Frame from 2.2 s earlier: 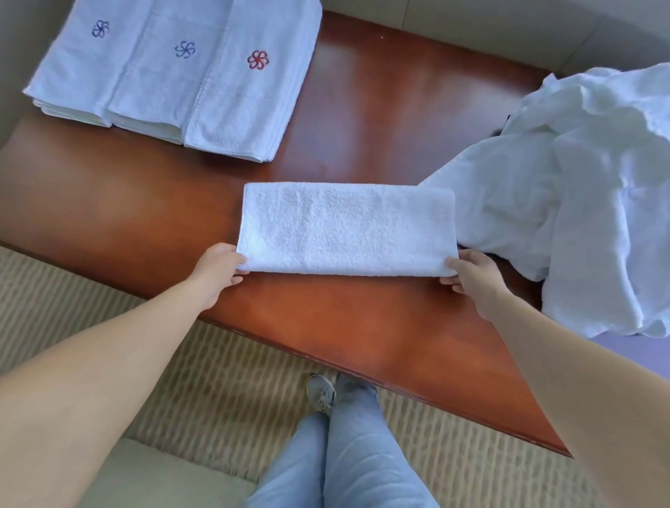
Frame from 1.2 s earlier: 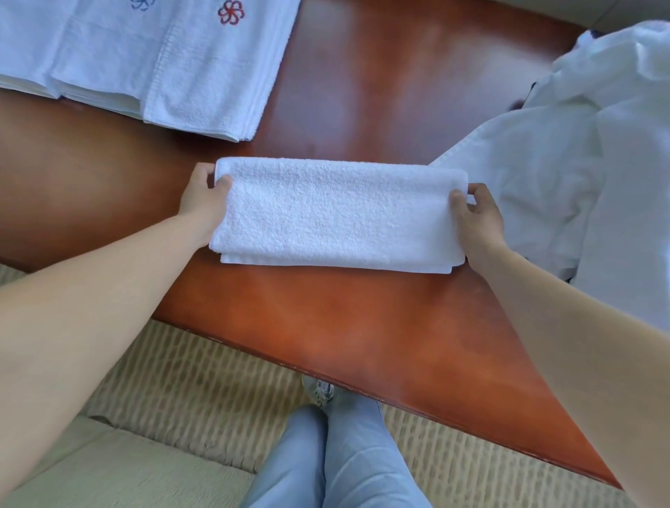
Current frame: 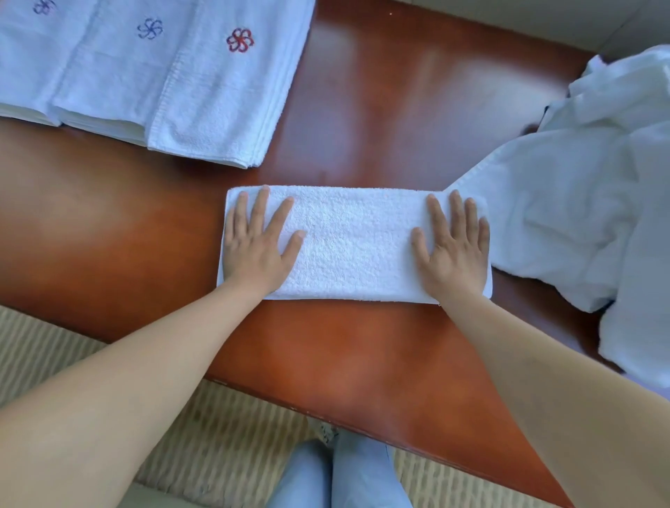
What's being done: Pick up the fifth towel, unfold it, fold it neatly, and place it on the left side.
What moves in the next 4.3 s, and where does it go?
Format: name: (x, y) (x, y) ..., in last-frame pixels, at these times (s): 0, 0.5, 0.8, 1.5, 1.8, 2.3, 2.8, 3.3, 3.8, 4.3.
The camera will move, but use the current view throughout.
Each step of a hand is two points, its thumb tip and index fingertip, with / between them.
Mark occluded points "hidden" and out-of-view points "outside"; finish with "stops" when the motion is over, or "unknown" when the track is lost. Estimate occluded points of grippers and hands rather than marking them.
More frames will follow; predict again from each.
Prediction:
white towel with purple flower: (356, 244) (378, 263) (395, 267) (372, 247) (331, 222) outside outside outside outside (114, 12)
left hand: (296, 233)/(282, 200) (381, 238)/(381, 199) (457, 216)/(463, 181) (457, 194)/(463, 188) (372, 138)/(381, 115) outside unknown
right hand: (421, 231)/(437, 200) (466, 265)/(466, 243) (487, 261)/(500, 257) (467, 289)/(454, 273) (463, 237)/(455, 232) outside/(42, 19) unknown

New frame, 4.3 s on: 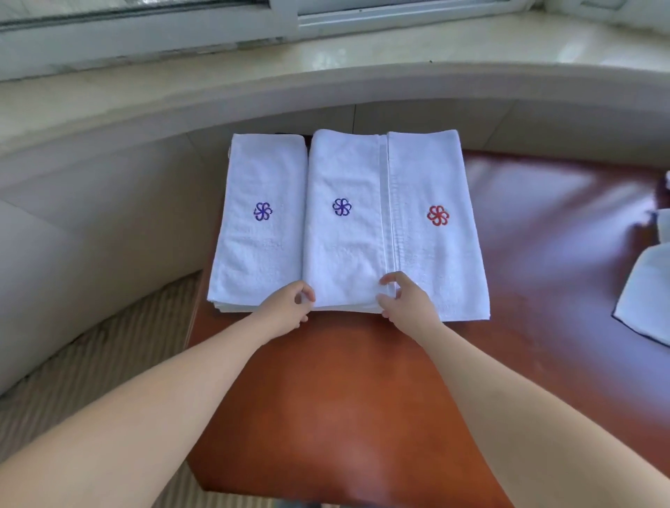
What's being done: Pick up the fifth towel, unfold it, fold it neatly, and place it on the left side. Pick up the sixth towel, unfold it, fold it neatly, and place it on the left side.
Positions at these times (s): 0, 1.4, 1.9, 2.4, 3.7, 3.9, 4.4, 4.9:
left hand: (311, 301)/(314, 303) (374, 292)/(370, 265) (415, 351)/(404, 307) outside outside outside outside outside
right hand: (383, 300)/(380, 287) (381, 285)/(384, 257) (427, 352)/(430, 310) outside outside outside outside outside

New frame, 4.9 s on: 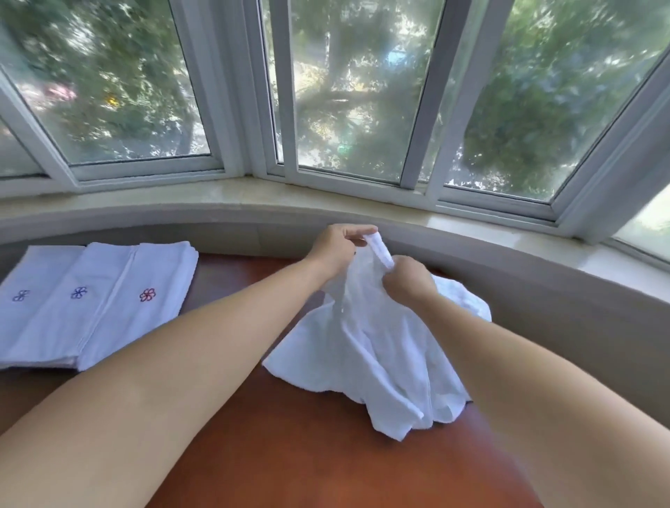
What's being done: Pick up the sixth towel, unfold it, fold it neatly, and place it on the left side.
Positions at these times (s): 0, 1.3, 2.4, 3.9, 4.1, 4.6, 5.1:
white towel with red flower: (382, 319) (232, 357) (178, 326) (253, 443) (249, 436) (250, 401) (256, 407)
left hand: (347, 253)/(374, 235) outside/(40, 294) outside/(8, 227) outside (153, 463)/(149, 472) (153, 372)/(150, 372) (153, 368)/(150, 369)
right hand: (394, 277)/(389, 280) (325, 223)/(299, 221) (266, 178)/(254, 176) (349, 416)/(345, 410) (322, 369)/(318, 369) (284, 314)/(284, 325) (282, 310)/(283, 319)

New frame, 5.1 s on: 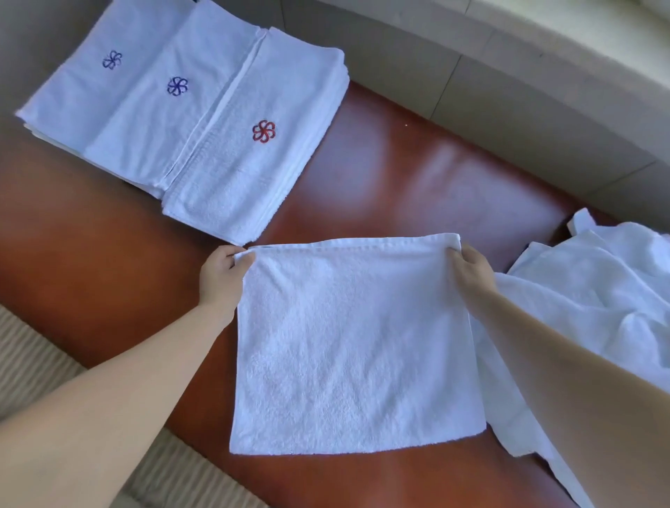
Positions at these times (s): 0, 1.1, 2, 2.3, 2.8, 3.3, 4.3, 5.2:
white towel with red flower: (356, 346) (359, 344) (360, 345) (358, 346) (359, 397) outside (340, 494) (316, 442)
left hand: (251, 254)/(247, 254) (252, 276)/(260, 269) (267, 254)/(265, 252) (256, 252)/(256, 251) (217, 289)/(203, 292) unknown
right hand: (455, 252)/(448, 266) (441, 244)/(451, 254) (457, 247)/(473, 252) (468, 250)/(488, 260) (543, 306)/(576, 335) unknown

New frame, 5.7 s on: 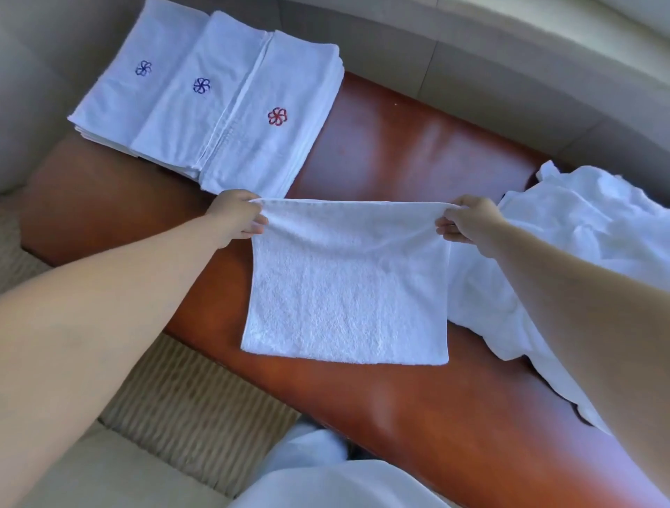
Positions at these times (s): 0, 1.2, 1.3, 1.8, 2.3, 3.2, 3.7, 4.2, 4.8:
white towel with red flower: (348, 281) (348, 328) (348, 327) (347, 326) (346, 321) (349, 328) (368, 336) (349, 321) (326, 325)
left hand: (260, 209)/(262, 202) (250, 354)/(248, 346) (250, 358)/(248, 349) (245, 349)/(238, 337) (337, 314)/(335, 285) (337, 333)/(339, 305) (415, 308)/(427, 279) (434, 298)/(432, 293) (355, 269)/(359, 261)
right hand: (452, 217)/(445, 210) (445, 360)/(444, 355) (443, 362)/(443, 357) (441, 360)/(449, 347) (356, 313)/(359, 285) (418, 358)/(415, 328) (445, 351)/(460, 337) (430, 352)/(444, 340) (418, 323)/(426, 319)

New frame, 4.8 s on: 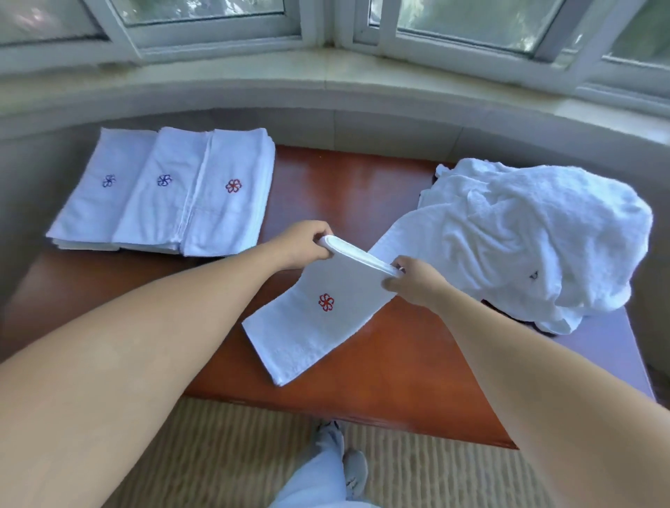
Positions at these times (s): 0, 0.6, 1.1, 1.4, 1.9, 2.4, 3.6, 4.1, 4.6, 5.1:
white towel with red flower: (322, 308) (149, 292) outside outside outside outside (96, 179) (104, 183) (100, 180) (94, 178)
left hand: (330, 256)/(331, 249) (68, 233)/(46, 235) outside outside outside outside (88, 120)/(91, 127) (92, 150)/(92, 153) (69, 189)/(69, 199) (55, 231)/(60, 238)
right hand: (388, 281)/(393, 278) (169, 215)/(177, 226) outside outside outside (18, 84)/(21, 93) (133, 120)/(140, 121) (134, 146)/(145, 132) (105, 195)/(128, 197) (96, 227)/(106, 228)

